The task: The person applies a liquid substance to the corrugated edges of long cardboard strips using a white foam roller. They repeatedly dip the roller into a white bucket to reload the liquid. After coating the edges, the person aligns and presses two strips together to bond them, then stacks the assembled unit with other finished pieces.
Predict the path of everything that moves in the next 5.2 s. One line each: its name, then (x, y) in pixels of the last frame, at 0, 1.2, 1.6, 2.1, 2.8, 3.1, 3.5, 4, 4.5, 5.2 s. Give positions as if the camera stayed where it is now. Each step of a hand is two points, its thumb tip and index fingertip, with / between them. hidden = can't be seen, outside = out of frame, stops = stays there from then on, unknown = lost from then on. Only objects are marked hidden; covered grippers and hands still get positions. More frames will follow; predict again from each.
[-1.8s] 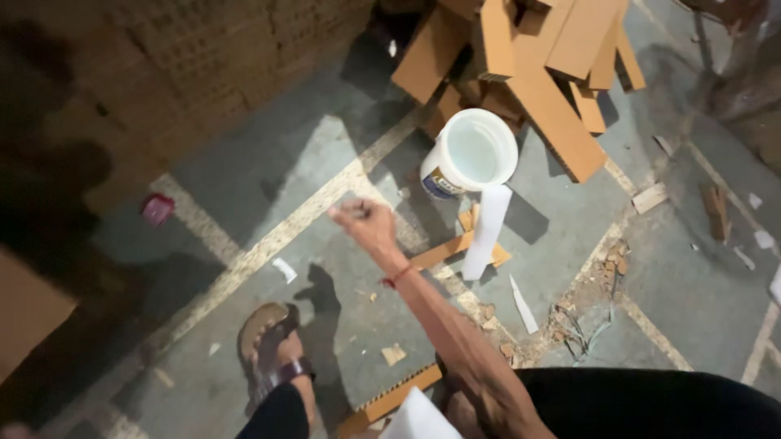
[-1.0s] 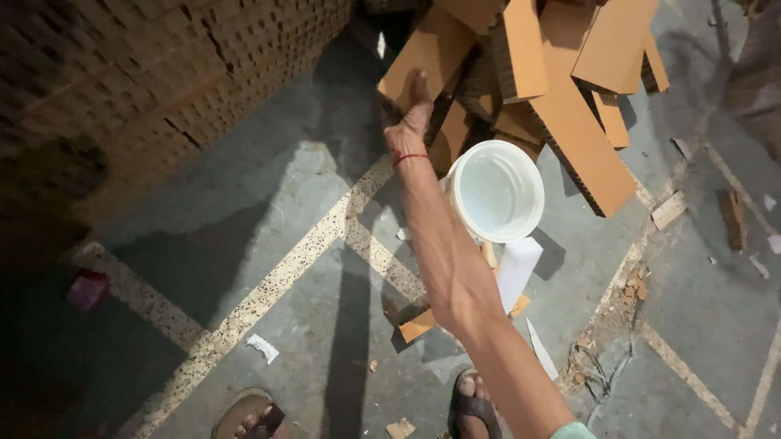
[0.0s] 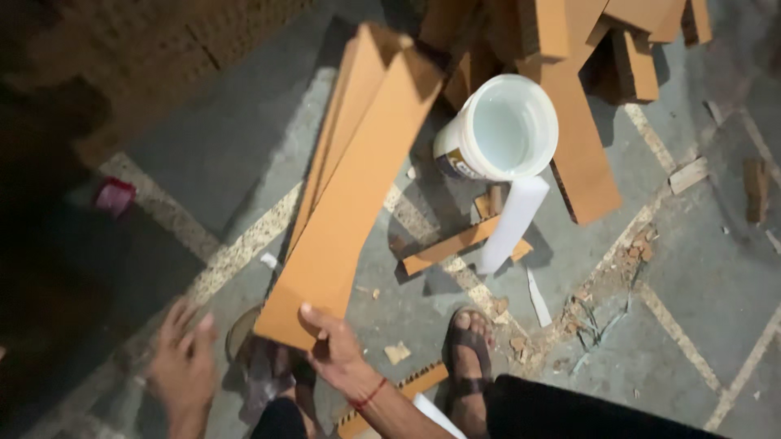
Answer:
bunch of long brown cardboard strips: (350, 189) (374, 203) stops
long brown honeycomb cardboard strip: (567, 122) (567, 122) (568, 116) outside (287, 232) (293, 211) (312, 206) (362, 209) (370, 196) (419, 218)
white foam strip: (512, 224) (512, 224) (512, 224) (512, 224) (512, 224) (508, 228) (531, 231) (513, 92) (581, 88) (628, 125)
left hand: (207, 318)/(181, 298) (325, 300)/(319, 278) (322, 298)/(313, 277) (320, 290)/(307, 268) (292, 285)/(328, 274) (264, 271)/(339, 280) (280, 214)/(296, 271) (348, 237)/(391, 245) (353, 249)/(403, 227) (383, 230)/(427, 237)
right hand: (308, 307)/(300, 300) (610, 172)/(688, 145) (601, 230)/(635, 177) (697, 352)/(735, 323) (377, 368)/(379, 300) (521, 262)/(519, 242) (539, 241)/(561, 193) (510, 120)/(517, 101) (582, 97)/(570, 103) (580, 164)/(573, 143)

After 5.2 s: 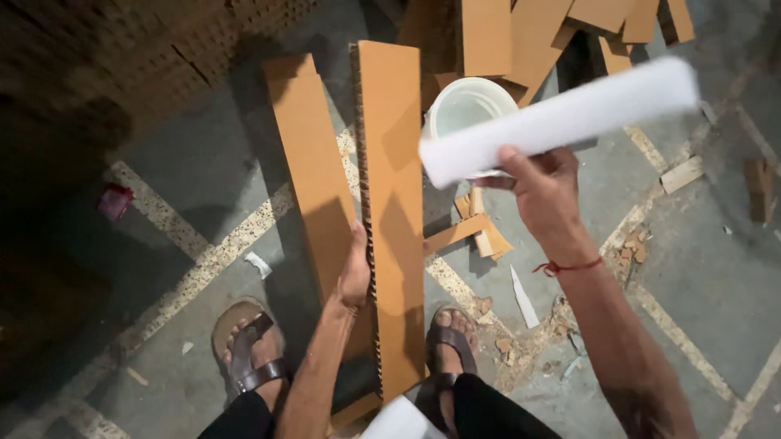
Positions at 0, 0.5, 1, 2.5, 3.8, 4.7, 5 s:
long brown honeycomb cardboard strip: (393, 219) (427, 229) (431, 233) (418, 226) (406, 217) (381, 204) (351, 200)
white foam strip: (561, 119) (633, 79) (584, 235) (734, 94) (580, 145) (486, 385) (569, 303)
left hand: (355, 230)/(399, 237) (391, 229)/(423, 230) (395, 227)/(429, 231) (372, 231)/(408, 232) (363, 216)/(414, 230) (329, 209)/(387, 210) (302, 199)/(359, 188)
right hand: (508, 154)/(504, 137) (521, 65)/(552, 46) (489, 212)/(508, 178) (590, 103)/(630, 45) (471, 173)/(480, 148) (445, 393)/(423, 368) (486, 320)/(464, 290)

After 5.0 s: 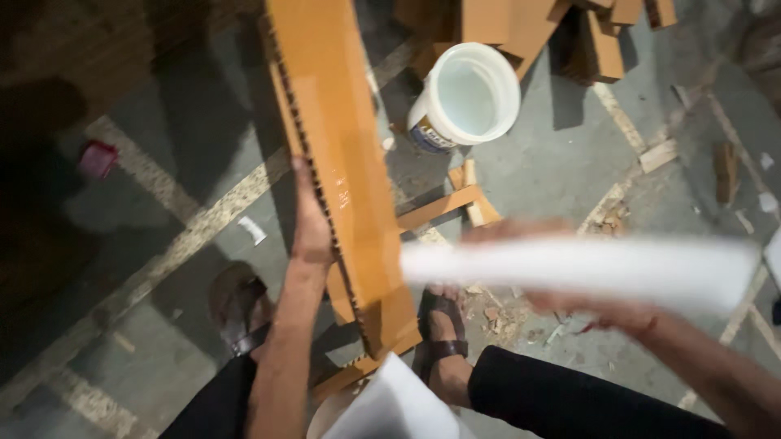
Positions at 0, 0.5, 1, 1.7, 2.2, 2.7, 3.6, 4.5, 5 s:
long brown honeycomb cardboard strip: (345, 165) (346, 170) (359, 191) (387, 190) (382, 184) (379, 186) (392, 195) (370, 173) (370, 160)
white foam strip: (580, 268) (508, 73) (546, 59) (539, 106) (503, 192) (578, 138) outside (490, 244) (574, 54)
left hand: (296, 159)/(355, 152) (304, 180)/(364, 170) (310, 180)/(381, 181) (337, 186)/(387, 194) (337, 183)/(381, 184) (334, 181)/(380, 183) (349, 192)/(389, 215) (322, 187)/(374, 189) (326, 174)/(381, 176)
right hand: (489, 288)/(468, 257) (478, 105)/(488, 87) (541, 64)/(537, 68) (456, 118)/(466, 82) (440, 204)/(422, 194) (480, 165)/(484, 133) (529, 4)/outside (453, 274)/(421, 244) (486, 96)/(490, 72)

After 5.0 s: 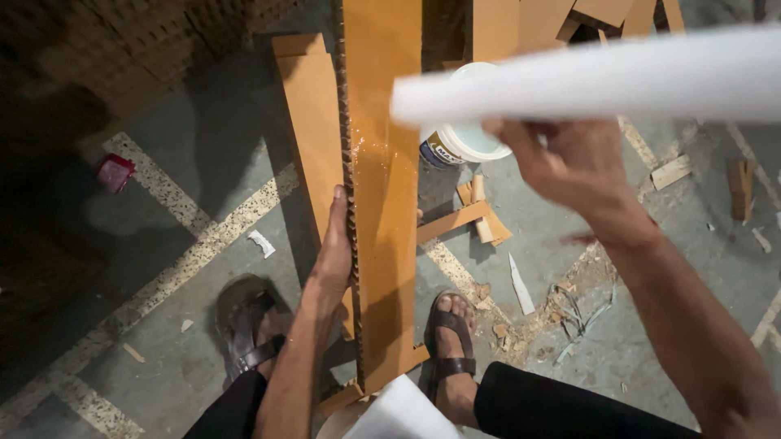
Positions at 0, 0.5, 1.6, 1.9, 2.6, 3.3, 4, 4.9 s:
long brown honeycomb cardboard strip: (383, 177) (386, 192) (363, 172) (377, 180) (345, 172) (342, 184) (344, 184) (376, 181)
white foam strip: (586, 83) (537, 162) (535, 136) (505, 60) (487, 312) (532, 125) (503, 266) (382, 15)
left hand: (340, 190)/(394, 193) (340, 192)/(387, 191) (299, 169)/(376, 168) (321, 172)/(386, 178) (281, 163)/(352, 161) (263, 175)/(343, 155) (278, 175)/(346, 161) (316, 180)/(378, 189)
right hand: (498, 121)/(502, 97) (450, 172)/(434, 155) (465, 158)/(459, 130) (422, 100)/(427, 70) (451, 350)/(411, 313) (448, 139)/(439, 115) (447, 286)/(427, 266) (431, 5)/(428, 17)

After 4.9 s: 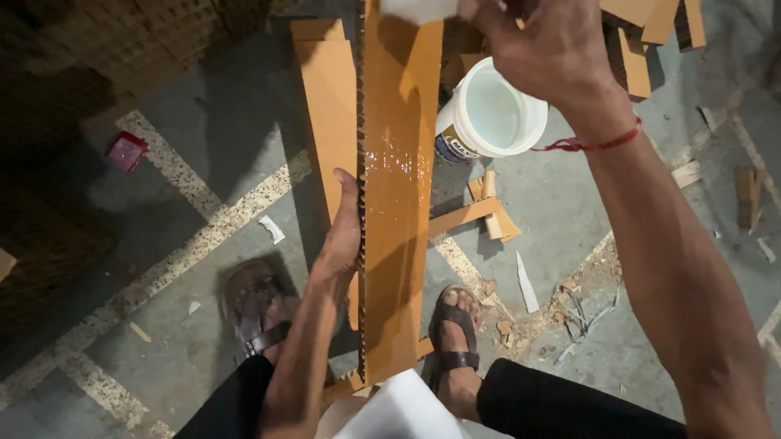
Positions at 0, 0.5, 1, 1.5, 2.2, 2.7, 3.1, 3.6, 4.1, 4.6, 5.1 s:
long brown honeycomb cardboard strip: (398, 177) (401, 182) (394, 173) (368, 186) (367, 180) (359, 181) (366, 190) (399, 152) (387, 155) (399, 151) (381, 162)
white foam strip: (421, 9) (588, 125) (588, 82) (522, 306) (539, 147) (511, 218) (548, 344) (542, 242) (548, 269) (535, 210) (541, 345)
left hand: (339, 173)/(399, 185) (344, 168)/(405, 183) (333, 167)/(395, 160) (306, 166)/(368, 151) (299, 159)/(372, 150) (289, 159)/(361, 144) (293, 155)/(362, 152) (361, 182)/(415, 184) (353, 183)/(392, 180) (358, 181)/(402, 175) (340, 176)/(391, 167)
right hand: (472, 0)/(469, 13) (493, 163)/(475, 142) (497, 112)/(489, 87) (462, 319)/(441, 290) (460, 164)/(454, 139) (429, 235)/(415, 220) (455, 348)/(435, 326) (466, 254)/(446, 232) (480, 266)/(459, 251) (460, 219)/(444, 202) (478, 353)/(446, 320)

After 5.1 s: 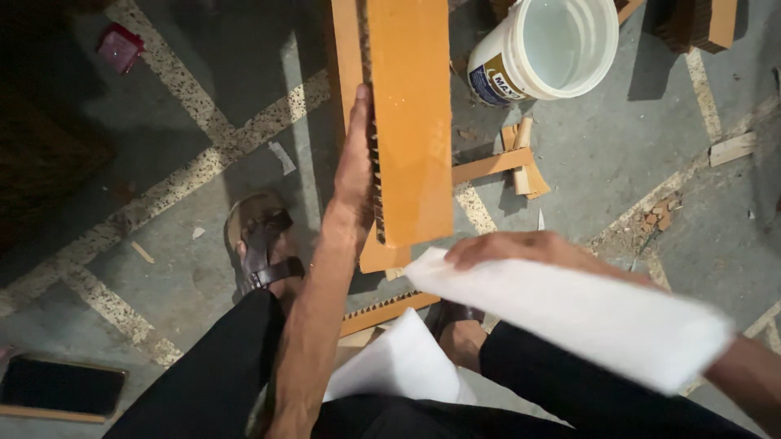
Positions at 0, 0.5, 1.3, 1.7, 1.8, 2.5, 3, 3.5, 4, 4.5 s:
long brown honeycomb cardboard strip: (409, 79) (407, 76) (390, 78) (389, 51) (392, 51) (390, 48) (407, 55) (408, 62) (408, 60) (397, 58)
white foam strip: (567, 311) (586, 308) (593, 292) (692, 47) outside outside (650, 21) (597, 142) (679, 48) (594, 204)
left hand: (358, 90)/(419, 88) (345, 89)/(429, 86) (339, 91)/(402, 84) (333, 76)/(422, 75) (330, 76)/(424, 75) (328, 77)/(420, 75) (350, 88)/(411, 90) (357, 88)/(414, 86) (359, 83)/(418, 83) (349, 88)/(407, 76)
right hand: (495, 311)/(462, 271) (466, 312)/(453, 271) (510, 274)/(482, 237) (619, 59)/(622, 38) (605, 33)/(614, 17) (640, 4)/(642, 1) (633, 41)/(617, 47) (513, 158)/(500, 125) (546, 78)/(550, 33) (479, 220)/(460, 194)

